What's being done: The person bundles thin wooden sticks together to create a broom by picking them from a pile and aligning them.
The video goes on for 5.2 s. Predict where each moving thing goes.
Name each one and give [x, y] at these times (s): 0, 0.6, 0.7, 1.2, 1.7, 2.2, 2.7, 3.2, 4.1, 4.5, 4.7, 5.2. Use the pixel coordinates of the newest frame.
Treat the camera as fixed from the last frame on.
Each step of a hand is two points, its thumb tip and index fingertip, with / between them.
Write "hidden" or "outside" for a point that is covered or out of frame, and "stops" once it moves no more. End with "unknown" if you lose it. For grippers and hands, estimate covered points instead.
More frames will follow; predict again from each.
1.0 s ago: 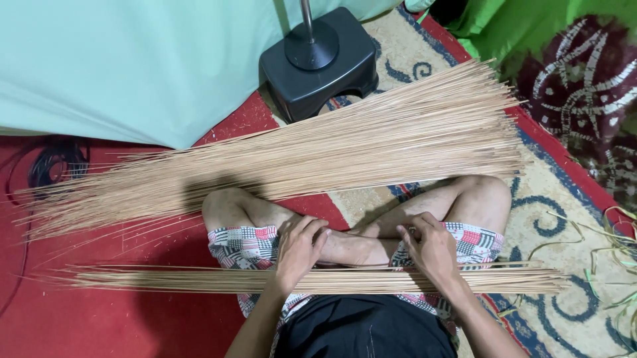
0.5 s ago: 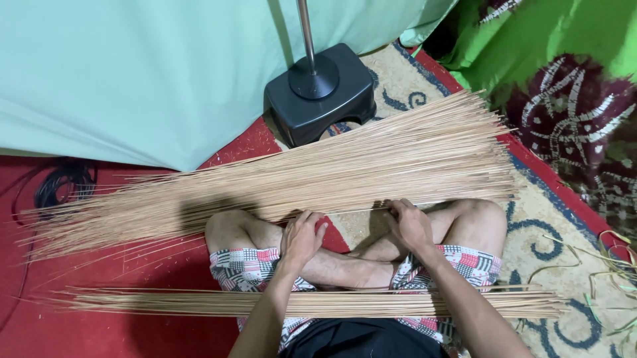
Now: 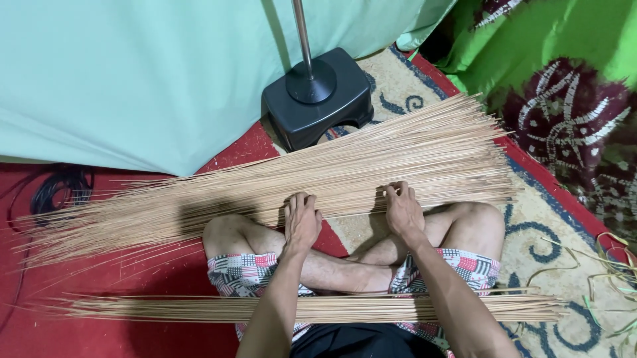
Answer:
single thin wooden stick: hidden hidden hidden hidden hidden hidden hidden hidden [353, 241] [351, 273] [352, 289] hidden
left hand: [319, 214]/[315, 198] [322, 218]/[317, 200] [322, 218]/[317, 200] [321, 207]/[319, 199] [309, 202]/[310, 202] [312, 199]/[315, 194] [315, 201]/[312, 199] [314, 201]/[313, 197] [312, 243]/[312, 238] [317, 288]/[315, 277] [317, 296]/[316, 285] [317, 297]/[316, 286]
right hand: [390, 199]/[386, 193] [387, 195]/[387, 196] [388, 196]/[387, 197] [385, 195]/[385, 195] [389, 193]/[390, 190] [395, 193]/[397, 191] [395, 192]/[397, 190] [397, 197]/[400, 192] [417, 243]/[416, 239] [418, 280]/[418, 275] [422, 291]/[420, 284] [418, 294]/[416, 287]

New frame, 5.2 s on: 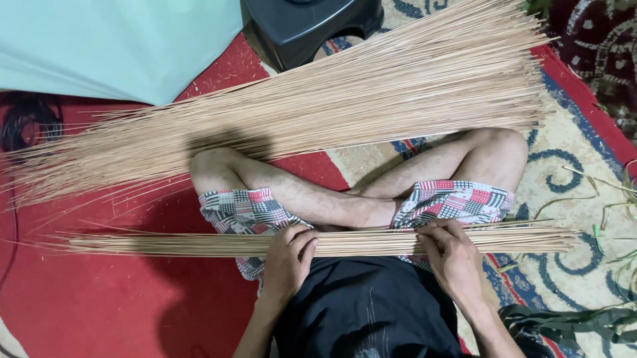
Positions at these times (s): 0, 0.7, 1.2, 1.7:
left hand: [317, 243]/[316, 231] [320, 241]/[316, 229] [326, 219]/[322, 207] [314, 172]/[312, 162]
right hand: [422, 240]/[420, 232] [417, 240]/[420, 229] [411, 225]/[415, 215] [397, 168]/[399, 159]

